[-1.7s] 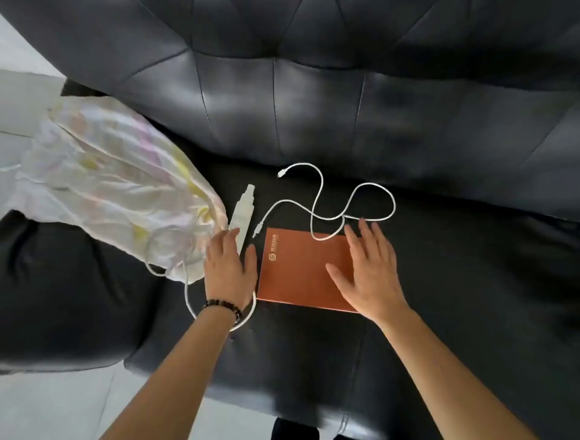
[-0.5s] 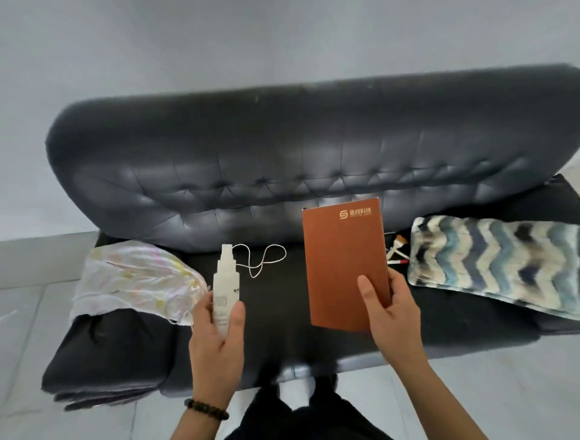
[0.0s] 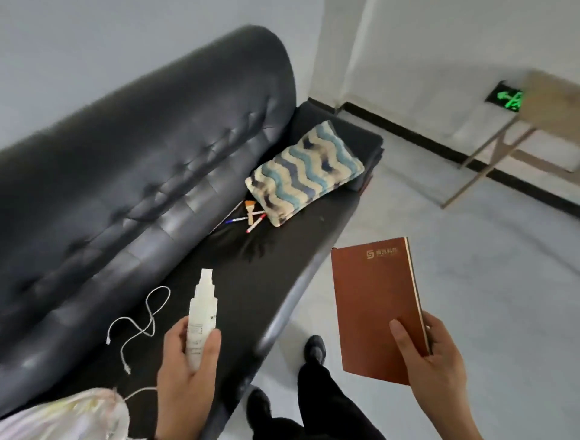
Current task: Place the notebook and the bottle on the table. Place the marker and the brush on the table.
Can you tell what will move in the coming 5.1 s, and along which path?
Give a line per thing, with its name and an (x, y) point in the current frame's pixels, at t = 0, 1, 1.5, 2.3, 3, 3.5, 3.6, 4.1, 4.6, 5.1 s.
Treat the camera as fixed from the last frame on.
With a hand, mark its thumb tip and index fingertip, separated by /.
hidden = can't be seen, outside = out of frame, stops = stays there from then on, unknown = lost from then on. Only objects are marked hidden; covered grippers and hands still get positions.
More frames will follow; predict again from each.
brown notebook: (379, 310) outside outside outside outside outside outside outside stops
white spray bottle: (202, 319) outside outside outside outside outside outside outside outside hidden
left hand: (220, 332)/(198, 319) outside outside outside outside outside outside outside outside outside
right hand: (392, 323)/(405, 313) outside outside outside outside outside outside outside outside outside

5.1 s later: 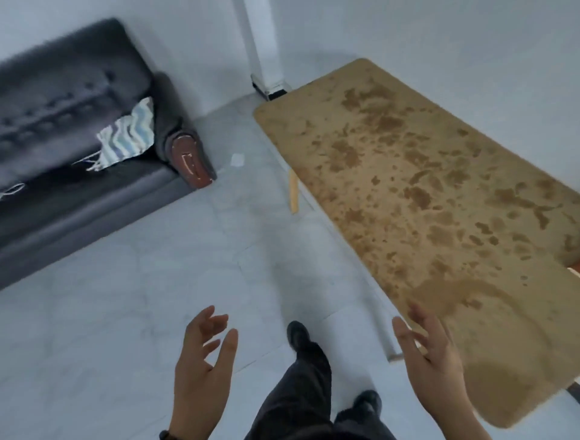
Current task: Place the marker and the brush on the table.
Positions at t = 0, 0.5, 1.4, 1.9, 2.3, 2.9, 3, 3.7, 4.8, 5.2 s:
red-capped marker: hidden (95, 166) (95, 166) (95, 166) (95, 166) (95, 166) (95, 166) (95, 166) outside outside
black-capped marker: hidden hidden hidden (103, 161) (103, 161) (103, 161) (103, 161) (103, 161) outside outside
left hand: (234, 333)/(219, 308) outside outside outside outside outside (13, 137)/(10, 133) (93, 168)/(92, 166) outside outside
right hand: (396, 323)/(403, 303) (126, 324)/(126, 296) outside outside outside (27, 120)/(27, 113) (40, 129)/(40, 122) (101, 162)/(101, 156) outside outside

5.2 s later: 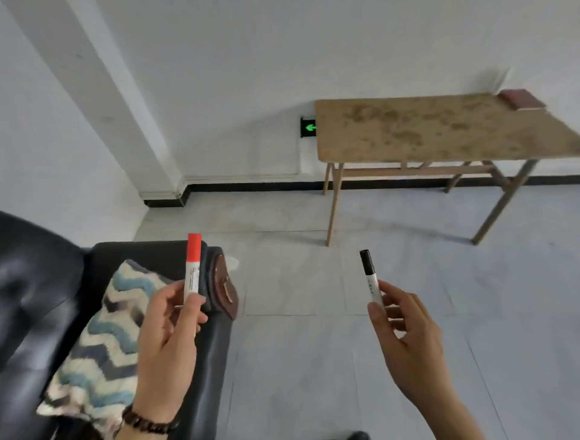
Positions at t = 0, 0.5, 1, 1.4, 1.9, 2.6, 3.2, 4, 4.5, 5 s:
red-capped marker: (192, 274) (385, 177) (504, 86) (537, 56) (504, 73) (491, 96) (495, 97) (495, 97) hidden hidden
black-capped marker: (373, 285) (545, 200) outside outside (552, 67) (498, 96) (501, 97) (501, 97) hidden hidden
left hand: (196, 295)/(197, 285) (385, 191)/(386, 184) (503, 93)/(499, 92) (535, 63)/(535, 60) (506, 77)/(506, 75) (494, 95)/(489, 98) (499, 83)/(493, 85) (563, 103)/(554, 98) outside outside
right hand: (369, 306)/(372, 285) (537, 214)/(546, 199) outside outside (553, 71)/(553, 67) (498, 96)/(498, 98) (520, 81)/(518, 82) outside/(573, 80) (576, 160)/(544, 147) (476, 250)/(445, 239)

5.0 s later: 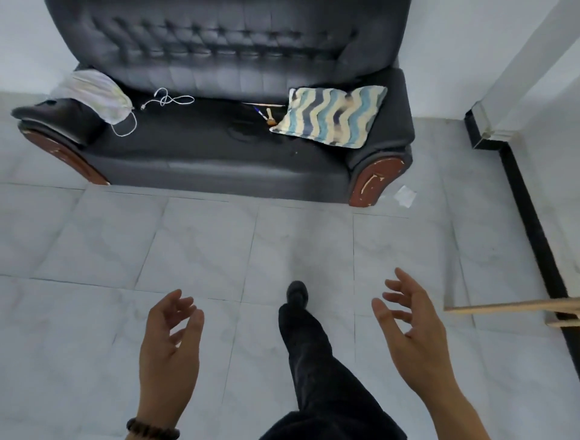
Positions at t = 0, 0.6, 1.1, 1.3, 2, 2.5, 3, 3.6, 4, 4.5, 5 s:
blue-capped marker: (261, 113) (261, 113) (261, 113) (261, 113) (261, 113) (250, 89) outside outside outside (453, 98) outside
wooden-handled brush: (270, 117) (270, 117) (270, 117) (270, 117) (270, 117) (269, 91) outside outside (300, 82) (477, 288) outside
left hand: (198, 312)/(185, 291) (164, 66)/(154, 56) (184, 11)/outside (209, 23)/(206, 17) (259, 123)/(263, 116) (250, 96)/(250, 96) outside outside (294, 17)/(300, 3) (430, 127)/(447, 112) outside
right hand: (378, 304)/(394, 271) (291, 68)/(301, 50) (255, 6)/outside (258, 26)/(265, 21) (268, 119)/(277, 116) (269, 96)/(270, 94) outside (266, 4)/outside (291, 115)/(296, 107) (431, 299)/(447, 306) outside

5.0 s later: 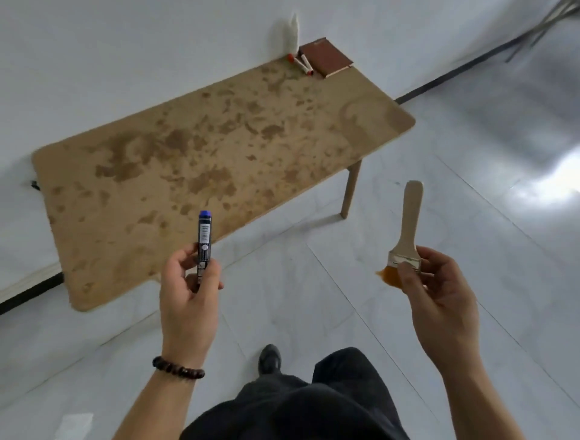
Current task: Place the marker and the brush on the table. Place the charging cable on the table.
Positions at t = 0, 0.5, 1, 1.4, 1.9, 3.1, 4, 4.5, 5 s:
blue-capped marker: (204, 247) (312, 71) (294, 39) (289, 43) (296, 48) outside hidden hidden hidden
wooden-handled brush: (407, 238) (429, 54) (355, 4) (321, 22) (314, 35) outside hidden hidden hidden
left hand: (215, 258)/(202, 246) (312, 92)/(297, 85) (293, 65)/(284, 62) (290, 59)/(283, 57) (301, 68)/(292, 68) (449, 180)/(439, 179) outside unknown
right hand: (403, 266)/(408, 254) (419, 94)/(421, 88) (357, 42)/(358, 35) (323, 44)/(322, 43) (314, 58)/(313, 53) (416, 97)/(400, 96) outside unknown

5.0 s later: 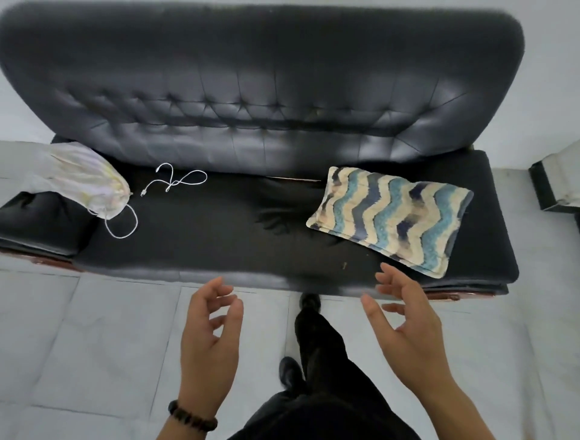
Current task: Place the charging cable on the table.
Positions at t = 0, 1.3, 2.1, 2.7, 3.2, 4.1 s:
white charging cable: (173, 181) (173, 181) (177, 187) (165, 137) (139, 191) outside
white cable with knotted end: (120, 222) (120, 222) (122, 226) (106, 161) (52, 137) outside
left hand: (236, 301)/(229, 282) (116, 189)/(111, 184) (132, 211)/(136, 215) (67, 136)/(77, 145) (40, 115)/(25, 113) outside
right hand: (365, 300)/(380, 266) (150, 170)/(151, 160) (171, 192)/(178, 189) (159, 133)/(164, 144) (135, 179)/(140, 184) outside

